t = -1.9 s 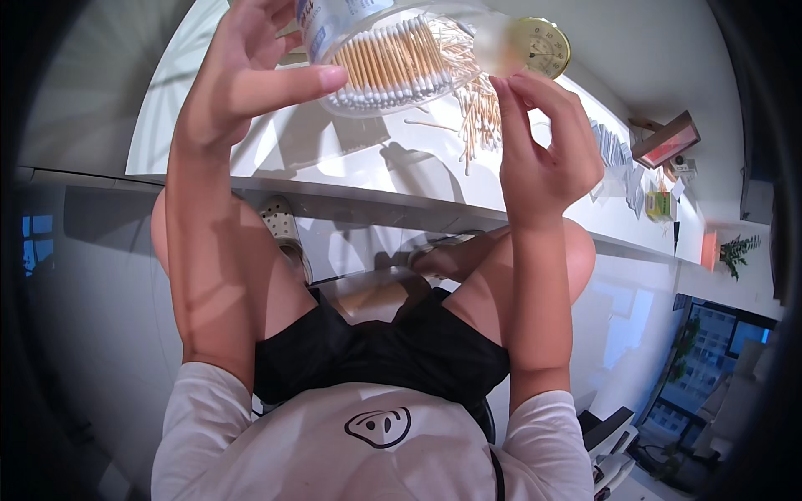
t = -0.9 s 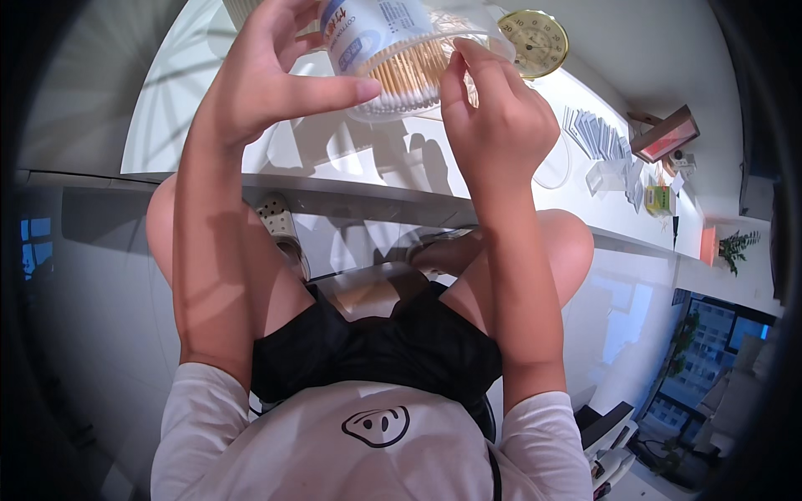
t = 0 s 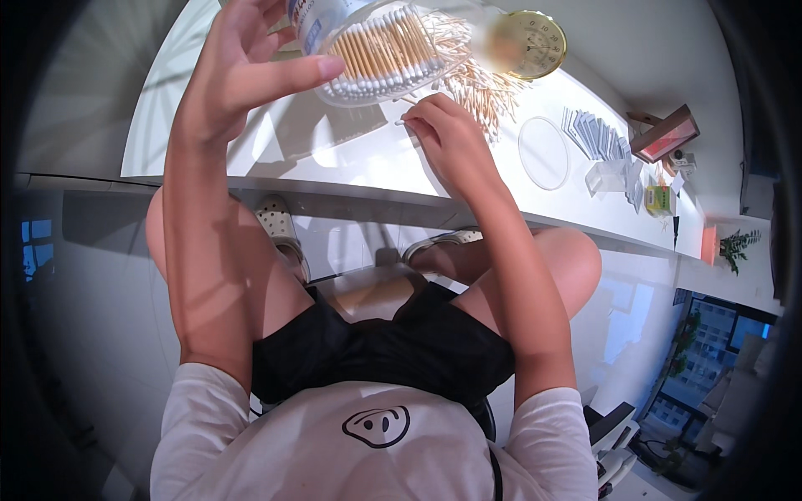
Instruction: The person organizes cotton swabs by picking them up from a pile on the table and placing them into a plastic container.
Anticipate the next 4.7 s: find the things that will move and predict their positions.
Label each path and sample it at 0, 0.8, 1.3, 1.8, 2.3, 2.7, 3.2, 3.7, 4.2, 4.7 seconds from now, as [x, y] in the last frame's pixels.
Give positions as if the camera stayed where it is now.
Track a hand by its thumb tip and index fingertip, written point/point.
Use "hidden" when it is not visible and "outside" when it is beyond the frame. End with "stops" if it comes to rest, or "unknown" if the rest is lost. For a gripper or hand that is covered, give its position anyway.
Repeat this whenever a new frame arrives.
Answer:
clear plastic cotton swab container: [380, 38] [396, 38] [397, 41] [394, 38] [397, 40] [391, 37] [412, 47] [404, 39] [399, 33] [416, 44]
wooden cotton swab: [411, 123] [385, 60] [361, 62] hidden hidden hidden hidden hidden hidden hidden
wooden cotton swab: hidden hidden hidden hidden hidden hidden hidden [469, 77] [506, 65] [386, 77]
left hand: [329, 69]/outside [329, 88]/outside [329, 86]/outside [327, 91]/outside [327, 108]/outside [313, 76]/outside [336, 92]/outside [351, 75]/outside [339, 74]/outside [333, 100]/outside
right hand: [411, 125]/[412, 121] [411, 98]/[413, 78] [388, 97]/[381, 80] [427, 110]/[436, 113] [401, 110]/[389, 90] [408, 111]/[404, 99] [416, 95]/[409, 84] [482, 71]/[480, 63] [535, 85]/[602, 64] [400, 132]/[398, 95]

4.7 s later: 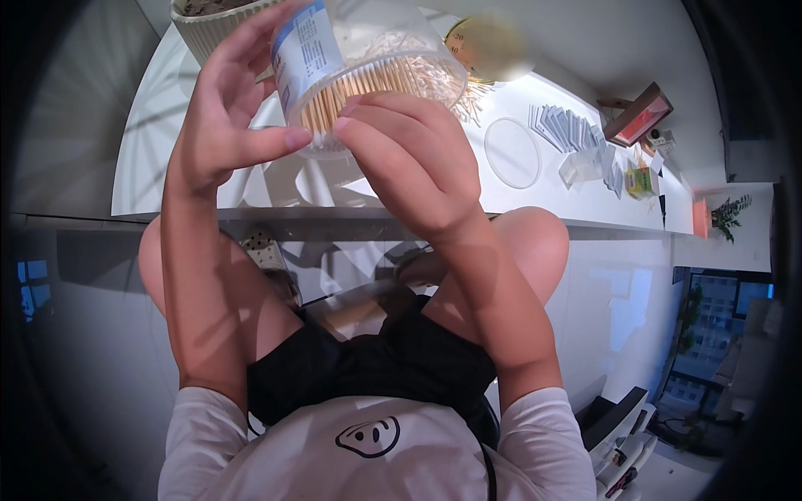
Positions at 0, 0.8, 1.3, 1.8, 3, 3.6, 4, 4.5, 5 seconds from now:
clear plastic cotton swab container: [361, 69] [342, 66] [345, 69] [345, 69] [337, 68] [329, 63] [343, 68] [352, 76] [336, 71]
wooden cotton swab: hidden hidden hidden hidden hidden [503, 65] [355, 84] [328, 104] hidden
left hand: [288, 135]/[283, 10] [273, 110]/outside [286, 135]/outside [287, 128]/outside [208, 45]/outside [283, 130]/outside [288, 131]/outside [298, 155]/[283, 4] [286, 151]/outside
right hand: [352, 157]/[341, 124] [370, 176]/[329, 142] [356, 166]/[312, 122] [358, 166]/[311, 130] [376, 137]/[373, 127] [520, 80]/[517, 67] [416, 129]/[404, 98] [373, 141]/[362, 121] [361, 146]/[351, 128]

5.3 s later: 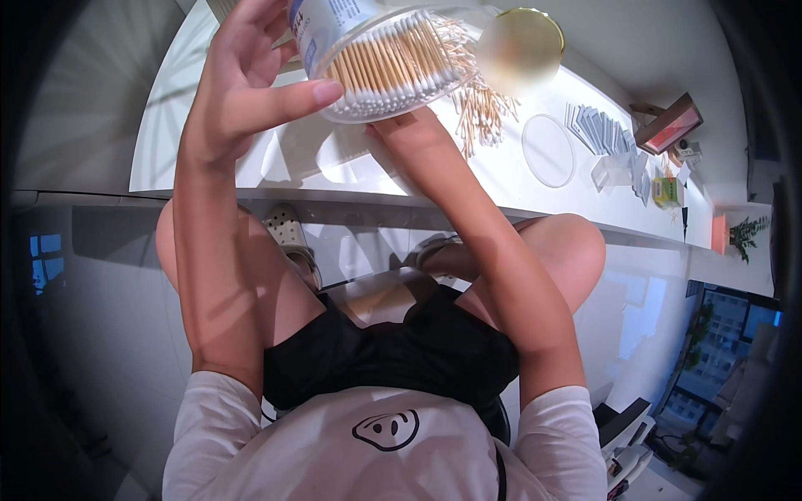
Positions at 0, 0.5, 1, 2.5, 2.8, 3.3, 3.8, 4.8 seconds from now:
wooden cotton swab: hidden [525, 50] [354, 60] hidden hidden hidden hidden hidden
wooden cotton swab: hidden hidden hidden [498, 66] [556, 117] [367, 67] [339, 68] hidden
right hand: [368, 121]/[363, 91] [546, 46]/[549, 34] [411, 113]/[396, 79] [508, 83]/[512, 77] [573, 142]/[586, 110] [408, 118]/[399, 78] [376, 125]/[359, 88] [379, 149]/[335, 110]

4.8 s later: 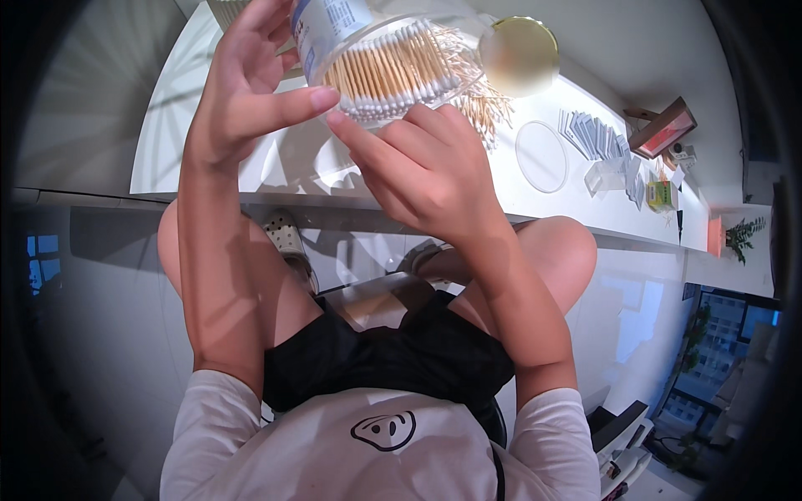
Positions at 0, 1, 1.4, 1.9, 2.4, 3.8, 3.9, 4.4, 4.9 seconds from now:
wooden cotton swab: hidden [509, 90] [461, 70] [438, 51] hidden hidden hidden hidden hidden
wooden cotton swab: hidden [413, 118] [413, 118] [413, 118] [415, 118] [440, 56] hidden hidden hidden
wooden cotton swab: hidden hidden hidden hidden hidden hidden hidden [402, 110] [483, 68]
left hand: [315, 95]/outside [309, 86]/outside [316, 93]/outside [317, 92]/outside [307, 84]/outside [333, 88]/outside [339, 87]/outside [325, 92]/outside [321, 84]/outside
right hand: [376, 156]/[335, 118] [526, 112]/[533, 104] [484, 115]/[485, 97] [472, 95]/[467, 78] [436, 133]/[438, 128] [453, 90]/[456, 84] [458, 102]/[459, 103] [403, 122]/[411, 122] [501, 79]/[504, 76]

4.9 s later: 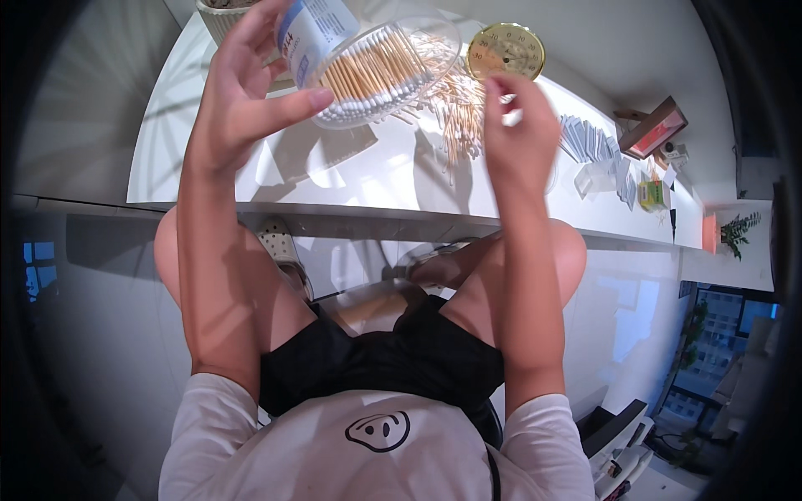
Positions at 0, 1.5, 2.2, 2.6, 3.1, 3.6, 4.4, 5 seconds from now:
wooden cotton swab: hidden [474, 70] [412, 59] hidden hidden hidden hidden hidden
wooden cotton swab: hidden [387, 133] [387, 133] [387, 133] [438, 106] [384, 58] hidden hidden
wooden cotton swab: hidden hidden hidden hidden hidden hidden [421, 109] [412, 62]
right hand: [488, 86]/[491, 83] [496, 91]/[498, 81] [428, 105]/[422, 90] [405, 145]/[406, 130] [448, 113]/[450, 114] [413, 82]/[403, 62] [426, 113]/[433, 116] [447, 94]/[449, 87]

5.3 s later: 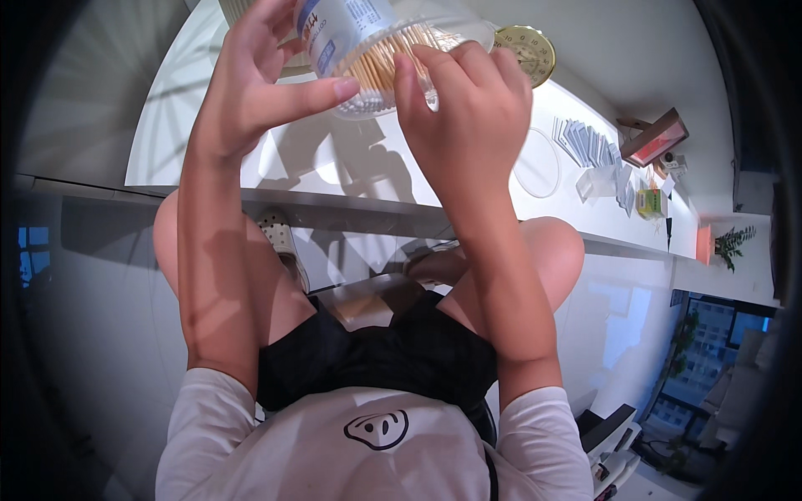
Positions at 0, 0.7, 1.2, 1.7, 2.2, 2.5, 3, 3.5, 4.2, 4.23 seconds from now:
wooden cotton swab: hidden [458, 137] [518, 117] [461, 99] [424, 55] hidden hidden hidden hidden hidden
wooden cotton swab: hidden hidden hidden hidden hidden hidden [447, 115] [483, 72] [412, 44] [413, 45]
left hand: [346, 107]/outside [341, 101]/outside [317, 84]/outside [326, 88]/outside [336, 104]/outside [331, 97]/outside [335, 92]/outside [337, 111]/outside [364, 101]/outside [363, 99]/outside
right hand: [420, 62]/[426, 61] [454, 141]/[463, 150] [531, 93]/[530, 78] [472, 82]/[485, 58] [440, 86]/[439, 72] [477, 100]/[474, 83] [442, 120]/[450, 124] [489, 85]/[496, 85] [420, 51]/[431, 64] [422, 50]/[434, 64]

